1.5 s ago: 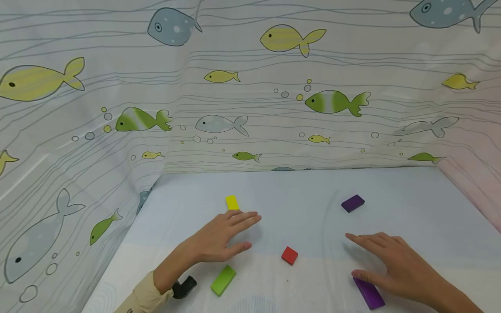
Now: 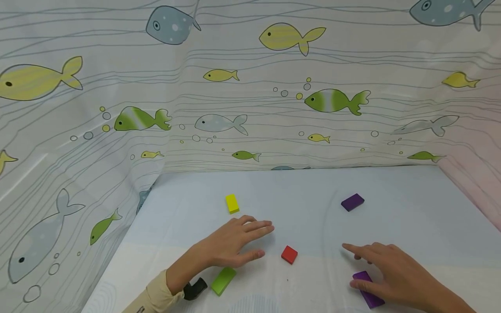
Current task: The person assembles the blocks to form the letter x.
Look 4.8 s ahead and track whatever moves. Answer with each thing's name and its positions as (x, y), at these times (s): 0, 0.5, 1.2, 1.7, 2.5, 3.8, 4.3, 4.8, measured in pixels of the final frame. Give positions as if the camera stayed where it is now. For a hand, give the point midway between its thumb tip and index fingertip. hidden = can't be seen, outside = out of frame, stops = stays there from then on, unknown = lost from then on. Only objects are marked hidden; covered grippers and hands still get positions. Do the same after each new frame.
left hand: (264, 242) (269, 247) (273, 254) (275, 258) (277, 264) (280, 267) stops
right hand: (344, 267) (342, 269) (345, 276) (345, 277) (350, 284) (354, 289) stops

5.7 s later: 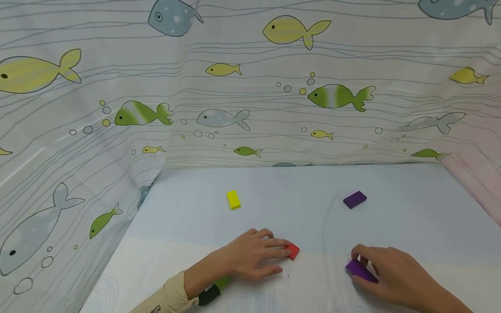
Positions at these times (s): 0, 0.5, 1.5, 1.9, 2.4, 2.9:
purple rectangular block: (362, 272) (353, 269) (335, 262) (330, 261) (323, 261) (317, 259)
right hand: (350, 273) (343, 270) (325, 264) (319, 263) (313, 262) (307, 261)

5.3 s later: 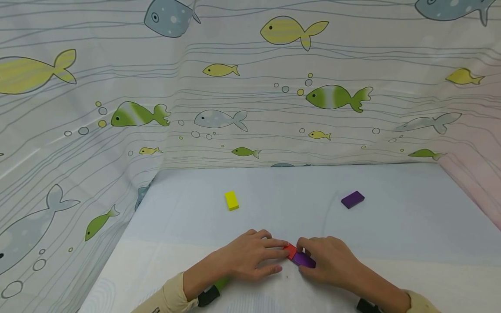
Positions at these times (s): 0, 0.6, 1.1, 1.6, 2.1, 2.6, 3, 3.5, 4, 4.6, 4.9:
left hand: (281, 262) (282, 262) (282, 262) (282, 262) (281, 261) (282, 262) (282, 262) (281, 262) (270, 258) (256, 262) (250, 266)

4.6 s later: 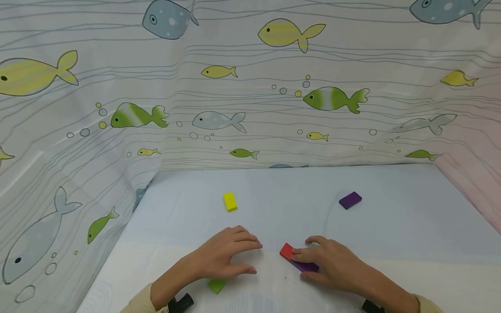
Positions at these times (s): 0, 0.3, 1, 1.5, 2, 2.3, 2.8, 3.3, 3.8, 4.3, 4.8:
left hand: (254, 262) (248, 266) (237, 269) (235, 271) (231, 273) (229, 275) (227, 281) stops

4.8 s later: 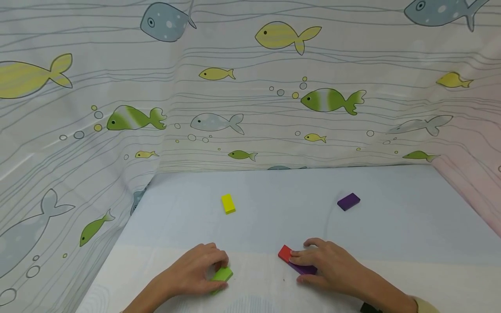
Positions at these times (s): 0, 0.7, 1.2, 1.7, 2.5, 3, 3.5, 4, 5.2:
green rectangular block: (220, 278) (224, 272) (231, 267) (241, 262) (256, 262) (262, 263) (268, 265) (273, 265) (277, 266)
left hand: (221, 280) (226, 275) (231, 270) (241, 266) (257, 265) (262, 265) (270, 266) (273, 267) (277, 270)

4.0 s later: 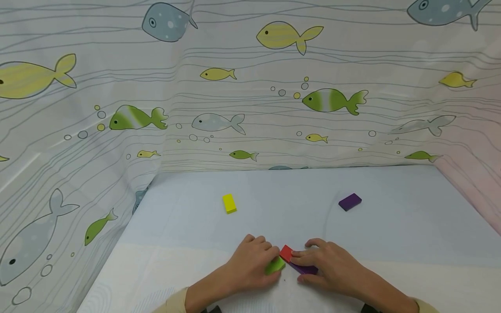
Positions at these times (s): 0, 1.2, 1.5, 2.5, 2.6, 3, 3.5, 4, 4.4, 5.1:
left hand: (274, 268) (278, 270) (278, 269) (278, 263) (278, 262) (278, 263) (278, 263) (280, 262) (284, 269) (287, 273)
right hand: (290, 272) (290, 271) (290, 271) (291, 272) (291, 272) (290, 273) (290, 274) (292, 270) (296, 266) (300, 265)

